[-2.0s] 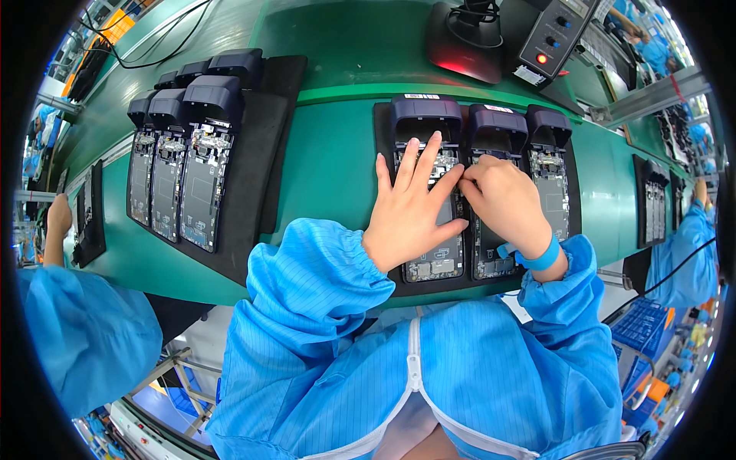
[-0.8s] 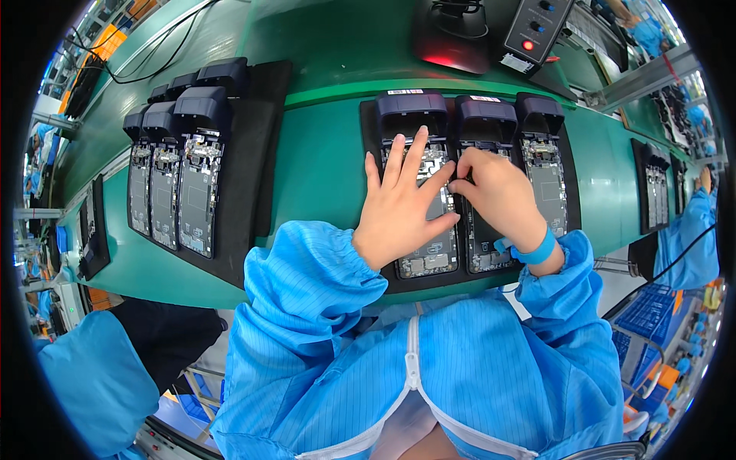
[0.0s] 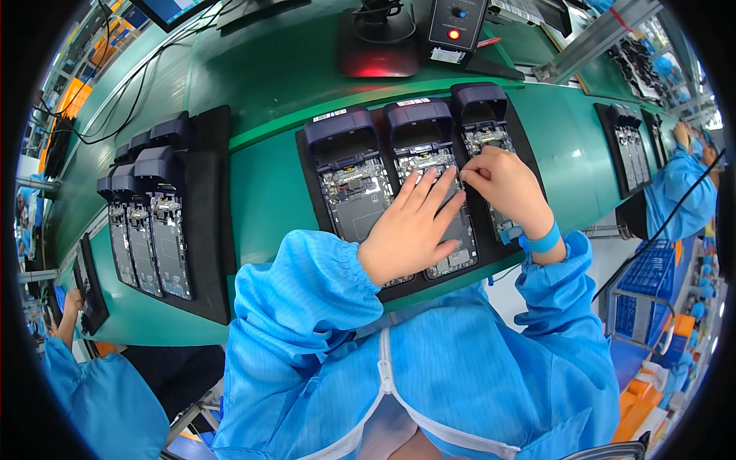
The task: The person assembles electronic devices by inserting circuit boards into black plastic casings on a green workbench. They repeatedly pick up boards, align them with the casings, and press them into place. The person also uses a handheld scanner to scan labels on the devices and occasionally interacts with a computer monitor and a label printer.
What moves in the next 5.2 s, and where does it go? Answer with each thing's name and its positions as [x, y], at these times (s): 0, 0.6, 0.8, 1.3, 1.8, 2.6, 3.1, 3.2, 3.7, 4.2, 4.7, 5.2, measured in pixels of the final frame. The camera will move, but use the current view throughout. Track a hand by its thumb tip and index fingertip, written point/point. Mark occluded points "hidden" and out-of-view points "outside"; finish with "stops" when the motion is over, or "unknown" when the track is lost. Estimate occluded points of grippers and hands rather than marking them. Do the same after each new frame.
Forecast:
dark handheld terminal casing with circuit board: [489, 144] [489, 144] [489, 144] [489, 144] [489, 144] [489, 144] [489, 144] [489, 144] [508, 165] [354, 119] [279, 43] [382, 195]
small white barcode label: hidden hidden hidden hidden hidden hidden [537, 18] [537, 24] [482, 69] [390, 16] [540, 28] [518, 228]
left hand: [453, 243]/[463, 197] [454, 243]/[463, 200] [453, 242]/[464, 195] [460, 235]/[470, 180] [379, 264]/[356, 209] [329, 226]/[305, 182] [363, 239]/[316, 178] [367, 243]/[318, 185] [466, 216]/[435, 151] [411, 154]/[404, 120] [302, 34]/[314, 27] [368, 195]/[342, 131]
right hand: [470, 175]/[472, 174] [464, 179]/[472, 179] [493, 151]/[499, 154] [522, 160]/[522, 169] [525, 169]/[518, 166] [547, 48]/[540, 50] [537, 25]/[529, 30] [549, 28]/[541, 32] [490, 117]/[501, 76] [411, 31]/[399, 27] outside/[538, 18] [498, 308]/[495, 187]

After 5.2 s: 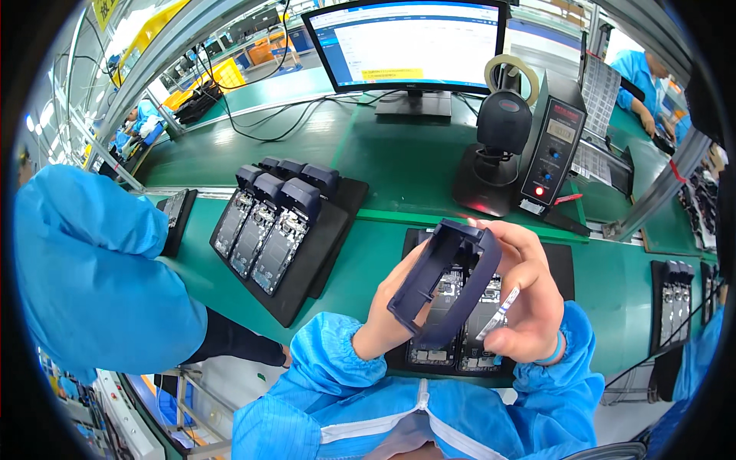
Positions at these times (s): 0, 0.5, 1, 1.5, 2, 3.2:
dark handheld terminal casing with circuit board: [446, 285] [440, 280] [406, 308] [552, 321] [551, 328] [525, 321]
small white barcode label: [499, 312] [481, 300] [541, 265] [562, 251] [560, 260] [532, 252]
dark handheld terminal casing with circuit board: [432, 339] [432, 339] [432, 339] [432, 339] [432, 339] [457, 260]
dark handheld terminal casing with circuit board: [482, 322] [482, 322] [482, 322] [482, 322] [482, 322] [499, 269]
left hand: [438, 286]/[439, 241] [441, 291]/[435, 249] [449, 323]/[451, 289] [412, 336]/[408, 296] [413, 340]/[410, 299] [417, 341]/[408, 303]
right hand: [475, 347]/[496, 290] [463, 318]/[485, 283] [456, 311]/[466, 250] [562, 313]/[573, 298] [555, 322]/[575, 299] [531, 332]/[547, 315]

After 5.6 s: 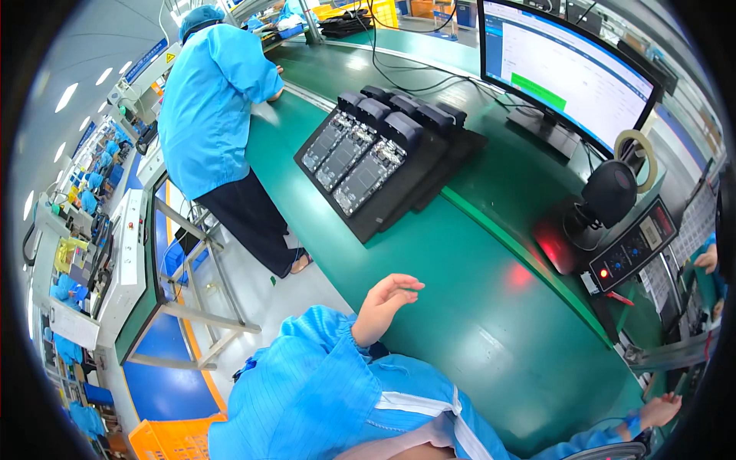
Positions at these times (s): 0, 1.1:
left hand: [407, 293]/[414, 280] [344, 286]/[345, 285]

